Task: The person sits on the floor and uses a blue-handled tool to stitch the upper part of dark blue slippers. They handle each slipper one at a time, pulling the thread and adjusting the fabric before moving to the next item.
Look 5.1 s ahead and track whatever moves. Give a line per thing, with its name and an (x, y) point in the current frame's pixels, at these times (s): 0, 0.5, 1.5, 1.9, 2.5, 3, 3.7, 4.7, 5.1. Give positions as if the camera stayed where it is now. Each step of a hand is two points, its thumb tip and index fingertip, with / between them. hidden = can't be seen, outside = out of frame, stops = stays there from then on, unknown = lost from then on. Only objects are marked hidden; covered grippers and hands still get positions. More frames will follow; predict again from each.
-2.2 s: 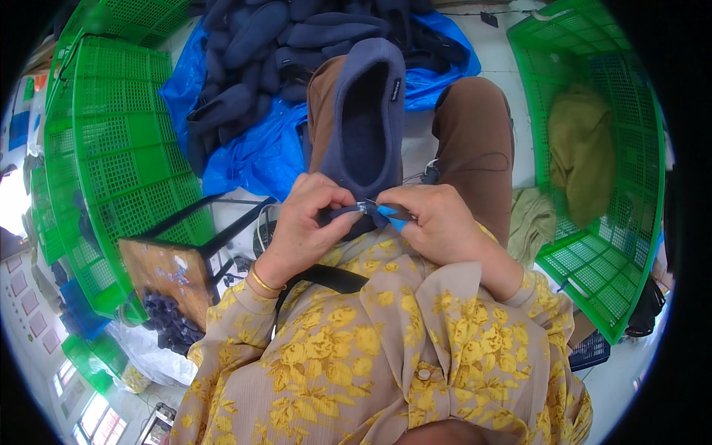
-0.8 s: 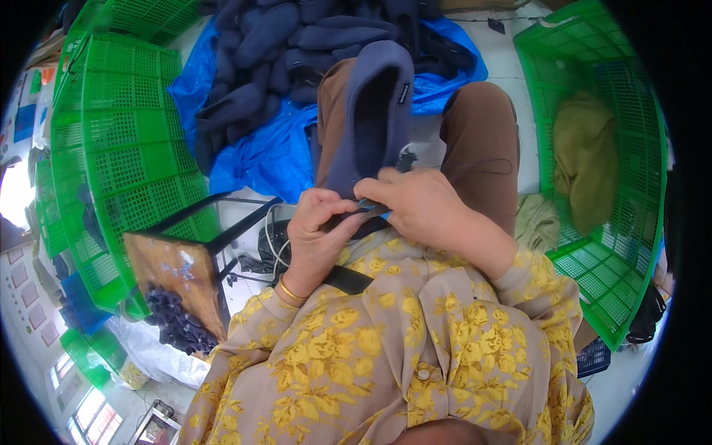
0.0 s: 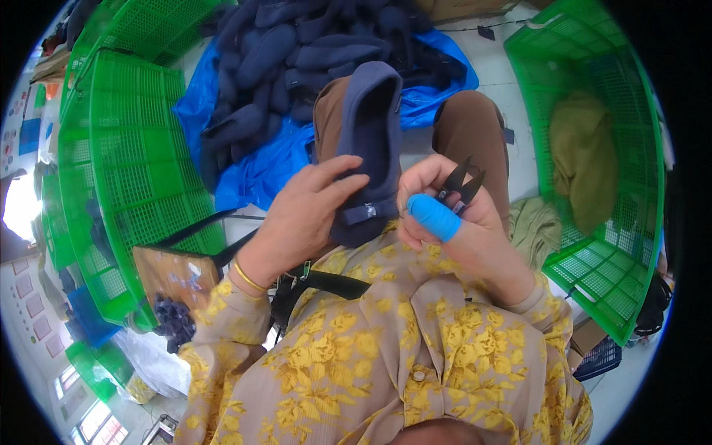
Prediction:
dark blue slipper with bow: (368, 154) (386, 191) (389, 202) (388, 201) (389, 200) (389, 201) (402, 149) (407, 186) (406, 188)
black thread snips: (461, 186) (545, 197) (529, 261) (526, 259) (530, 256) (528, 259) (533, 252) (454, 211) (417, 242)
sewing needle with dark thread: (403, 209) (431, 222) (477, 245) (474, 245) (477, 241) (477, 242) hidden hidden (381, 233)
left hand: (340, 197)/(356, 179) (390, 183)/(384, 182) (410, 139)/(409, 149) (412, 147)/(408, 151) (400, 149)/(396, 140) (416, 149)/(407, 152) (371, 167)/(370, 163) (361, 233)/(357, 218) (363, 237)/(359, 222)
right hand: (419, 204)/(406, 191) (508, 194)/(506, 181) (491, 265)/(489, 248) (490, 264)/(486, 248) (491, 262)/(489, 245) (491, 263)/(488, 246) (483, 259)/(480, 241) (431, 210)/(420, 199) (405, 249)/(389, 233)

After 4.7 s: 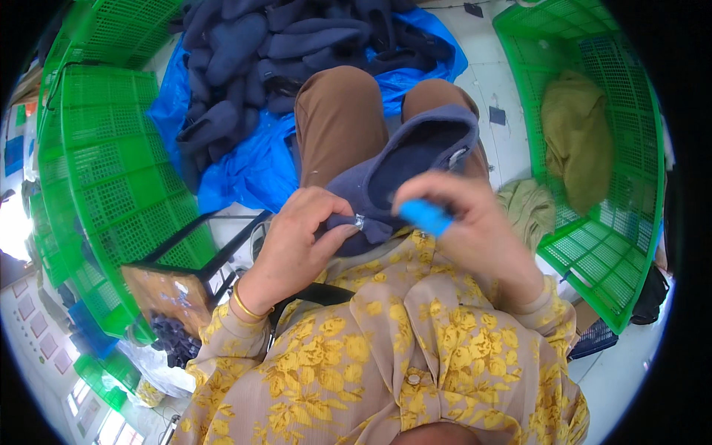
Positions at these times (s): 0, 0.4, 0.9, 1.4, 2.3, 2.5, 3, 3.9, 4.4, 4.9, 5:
dark blue slipper with bow: (395, 178) (395, 180) (395, 181) (396, 178) (398, 170) (395, 167) (398, 162) (401, 154) (399, 153) (399, 154) (389, 161)
black thread snips: (447, 207) (409, 238) (403, 235) (392, 232) (383, 234) (385, 231) (390, 214) hidden hidden hidden (399, 170)
sewing needle with dark thread: hidden (370, 230) (369, 229) (370, 227) (369, 224) (369, 223) (372, 206) hidden hidden hidden hidden
left hand: (348, 231)/(344, 216) (352, 235)/(346, 220) (352, 233)/(347, 220) (349, 239)/(356, 227) (355, 237)/(363, 228) (353, 234)/(360, 222) (356, 230)/(364, 218) (367, 219)/(373, 211) (365, 222)/(373, 211) (368, 226)/(375, 217) (367, 227)/(375, 218)
right hand: (422, 206)/(409, 195) (396, 245)/(378, 230) (394, 245)/(382, 235) (390, 244)/(384, 234) (388, 240)/(384, 225) (392, 239)/(385, 222) (383, 227)/(382, 207) (382, 200)/(383, 194) (377, 198)/(382, 191) (382, 182)/(384, 178) (383, 169)/(385, 168)

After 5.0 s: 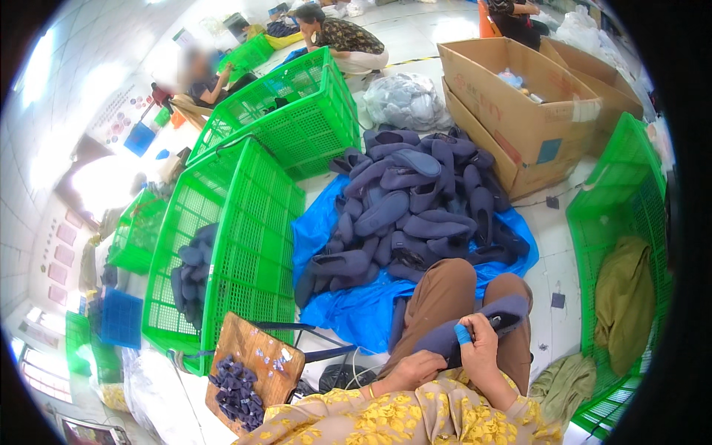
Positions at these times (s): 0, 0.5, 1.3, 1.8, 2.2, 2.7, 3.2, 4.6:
dark blue slipper with bow: (465, 327) (478, 323) (461, 340) (460, 339) (465, 338) (462, 342) (463, 341) (477, 340)
black thread snips: (469, 332) (477, 340) (516, 345) (531, 365) (577, 422) (547, 371) (524, 372) (551, 363)
left hand: (436, 369)/(444, 363) (441, 342)/(456, 335) (465, 330)/(464, 326) (476, 309)/(479, 303) (473, 311)/(477, 298) (476, 316)/(469, 319) (478, 308)/(475, 315) (493, 316)/(490, 310)
right hand: (460, 329)/(461, 329) (462, 342)/(457, 342) (499, 345)/(496, 342) (514, 361)/(513, 357) (578, 413)/(577, 414) (537, 370)/(539, 363) (509, 364)/(511, 379) (543, 358)/(538, 364)

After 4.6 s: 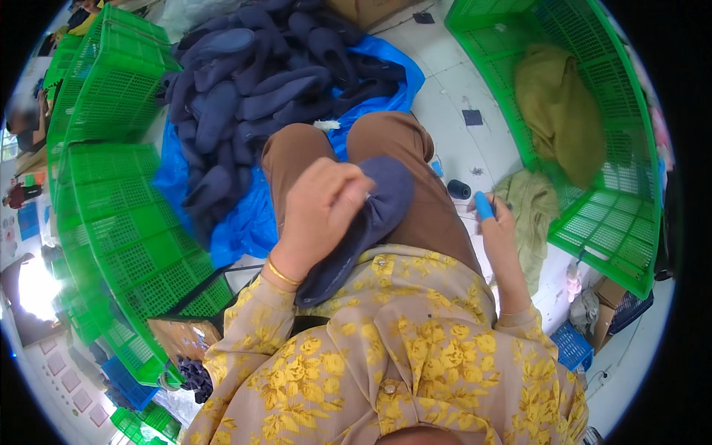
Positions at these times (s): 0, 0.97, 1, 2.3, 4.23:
black thread snips: (493, 207) (405, 222) (404, 221) (392, 223) hidden
left hand: (366, 186)/(357, 179) (354, 193)/(358, 192) (354, 193)/(358, 193) (354, 194)/(361, 199) (364, 185)/(358, 189)
right hand: (479, 203)/(476, 212) (387, 220)/(387, 221) (387, 220)/(386, 220) (390, 232)/(382, 211) unknown

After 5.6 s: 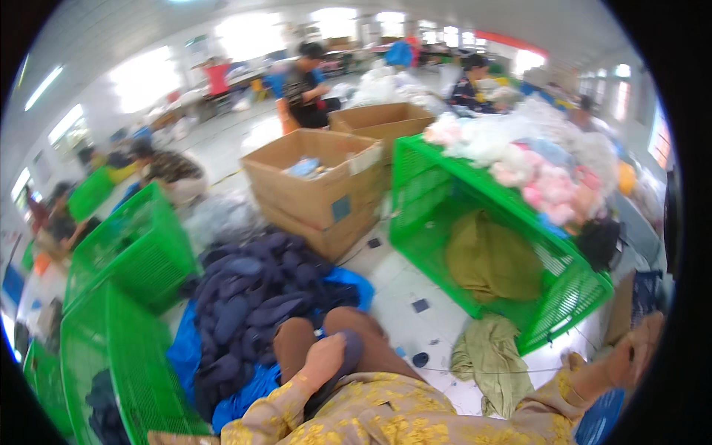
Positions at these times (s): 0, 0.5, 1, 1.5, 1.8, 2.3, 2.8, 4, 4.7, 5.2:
dark blue slipper with bow: (338, 367) (352, 355) (338, 365) (326, 369) (326, 369) (327, 367) (330, 367) (340, 359) (337, 364) (338, 366)
black thread snips: hidden hidden hidden (343, 352) (345, 353) (454, 335) (490, 336) (382, 363) (359, 352) (356, 346)
left hand: (343, 346)/(343, 344) (352, 350)/(347, 350) (340, 351)/(340, 351) (326, 353)/(329, 354) (330, 354)/(332, 355) (317, 347)/(319, 349) (328, 349)/(316, 352) (342, 358)/(338, 359) stops

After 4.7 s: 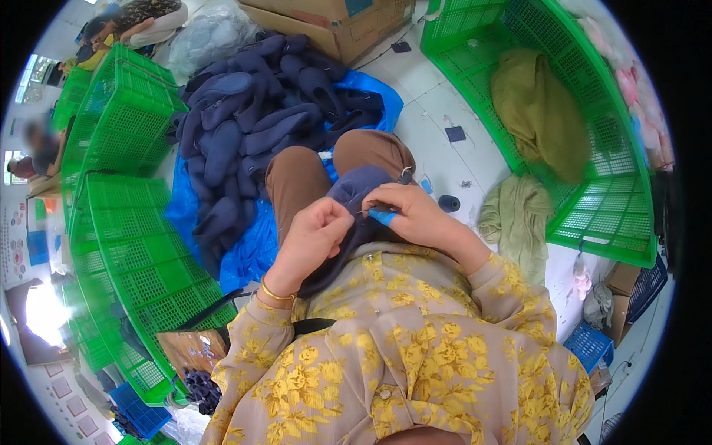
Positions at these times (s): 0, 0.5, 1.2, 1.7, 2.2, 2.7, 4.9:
black thread snips: (385, 208) (383, 201) (544, 185) (556, 191) (583, 187) (368, 210) hidden
left hand: (353, 218)/(352, 225) (353, 215)/(353, 217) (348, 207)/(345, 205) (354, 205)/(355, 202) (351, 201)/(351, 197) (348, 200)/(349, 202) (280, 222)/(284, 223)
right hand: (379, 218)/(367, 212) (369, 196)/(365, 188) (552, 171)/(551, 171) (565, 177)/(562, 177) (580, 184)/(583, 175) (382, 223)/(385, 209) (539, 336)/(575, 370)

